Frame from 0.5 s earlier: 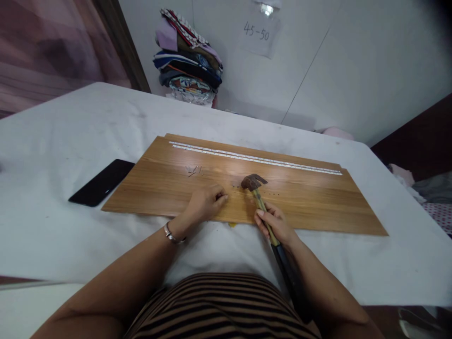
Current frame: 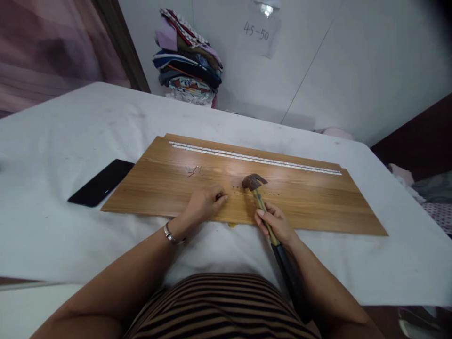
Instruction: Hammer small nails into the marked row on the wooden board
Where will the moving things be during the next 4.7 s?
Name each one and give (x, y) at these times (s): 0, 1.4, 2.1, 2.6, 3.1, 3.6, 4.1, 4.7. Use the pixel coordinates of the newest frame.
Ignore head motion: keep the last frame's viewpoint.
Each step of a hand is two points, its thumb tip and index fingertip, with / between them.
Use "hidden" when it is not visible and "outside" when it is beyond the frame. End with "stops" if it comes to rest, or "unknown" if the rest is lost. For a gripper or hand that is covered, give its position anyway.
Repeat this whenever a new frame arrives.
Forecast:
claw hammer with yellow and black handle: (272, 235) (272, 235) (274, 236) (279, 237) stops
left hand: (225, 197)/(222, 200) (226, 197)/(222, 200) (226, 197)/(223, 201) (220, 190)/(216, 194) (238, 187)/(237, 188) (242, 187)/(240, 189) (239, 186)/(239, 188) (243, 188)/(242, 191)
right hand: (258, 210)/(258, 215) (258, 210)/(259, 215) (258, 210)/(258, 214) (265, 207)/(257, 204) (270, 204)/(262, 197) stops

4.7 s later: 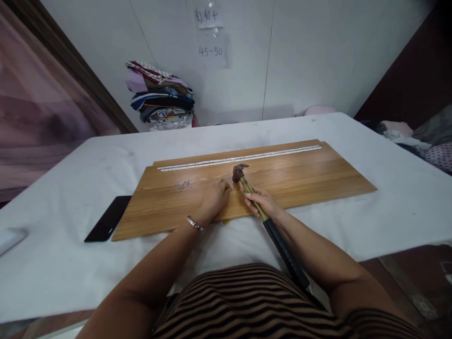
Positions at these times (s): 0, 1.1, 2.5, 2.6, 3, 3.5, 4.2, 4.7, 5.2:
right hand: (246, 195)/(244, 192) (245, 195)/(244, 193) (244, 195)/(244, 196) (245, 196)/(245, 196) (245, 196)/(245, 197) (244, 196)/(244, 197) (245, 197)/(246, 199) stops

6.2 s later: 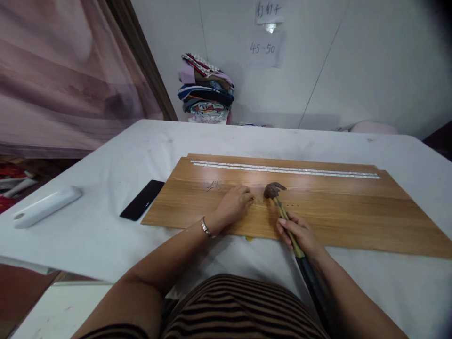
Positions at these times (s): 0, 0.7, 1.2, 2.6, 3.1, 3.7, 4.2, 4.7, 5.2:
small metal nail: hidden (212, 182) (220, 175) stops
small metal nail: hidden hidden hidden hidden (219, 192) (215, 194) (233, 194) (263, 193) (266, 192)
left hand: (252, 200)/(250, 204) (211, 182)/(210, 184) (218, 185)/(217, 188) (217, 193)/(218, 196) (217, 199)/(217, 202) (214, 200)/(213, 202) (230, 196)/(233, 198) (257, 195)/(260, 197) (263, 194)/(265, 193)
right hand: (278, 219)/(280, 227) (278, 219)/(275, 216) (279, 219)/(281, 224) (282, 217)/(277, 212) stops

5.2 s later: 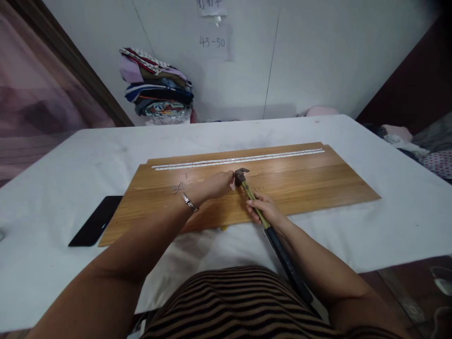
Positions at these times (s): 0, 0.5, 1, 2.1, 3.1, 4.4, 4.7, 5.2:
left hand: (231, 185)/(233, 184) (231, 185)/(234, 180) (233, 188)/(236, 180) (214, 197)/(211, 198) stops
right hand: (248, 202)/(246, 199) (250, 198)/(248, 197) (251, 198)/(250, 198) (245, 205)/(247, 210) (245, 205)/(248, 208) (246, 205)/(248, 210) stops

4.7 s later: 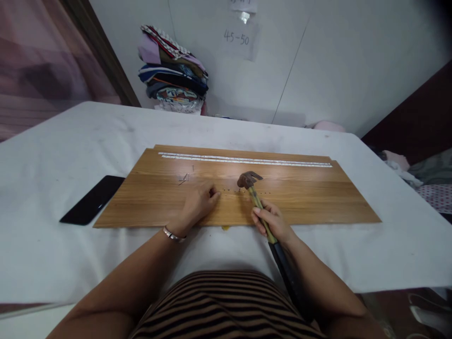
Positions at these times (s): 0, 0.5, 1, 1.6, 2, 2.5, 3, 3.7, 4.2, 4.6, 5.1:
right hand: (253, 209)/(255, 216) (253, 209)/(254, 216) (253, 209)/(253, 216) (253, 209)/(254, 216) (252, 209)/(255, 217) (252, 209)/(254, 217) (252, 209)/(254, 217) (252, 209)/(254, 218) (252, 209)/(252, 215) (251, 209)/(254, 216) (255, 205)/(254, 206)

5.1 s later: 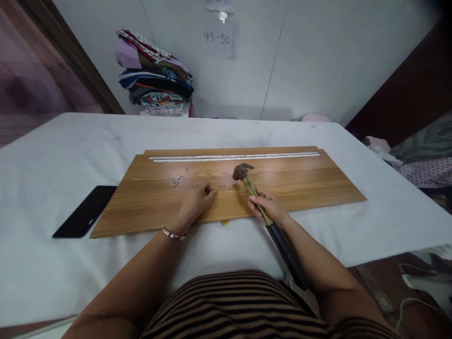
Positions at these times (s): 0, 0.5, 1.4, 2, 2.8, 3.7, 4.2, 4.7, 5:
claw hammer with yellow and black handle: (267, 219) (247, 205) (191, 229) (195, 225) (199, 223) (197, 221) (192, 222) (187, 214) (190, 234)
left hand: (214, 191)/(210, 194) (241, 157)/(245, 175) (227, 185)/(229, 193) (229, 182)/(231, 191) (232, 182)/(234, 190) (231, 182)/(232, 191) (230, 179)/(231, 187) (227, 172)/(228, 181) (227, 178)/(230, 187)
right hand: (250, 197)/(249, 198) (234, 164)/(228, 171) (285, 217)/(280, 210) (283, 215)/(277, 208) (282, 215)/(275, 208) (282, 216)/(276, 210) (276, 256)/(266, 235) (277, 263)/(261, 242) (279, 255)/(267, 236)

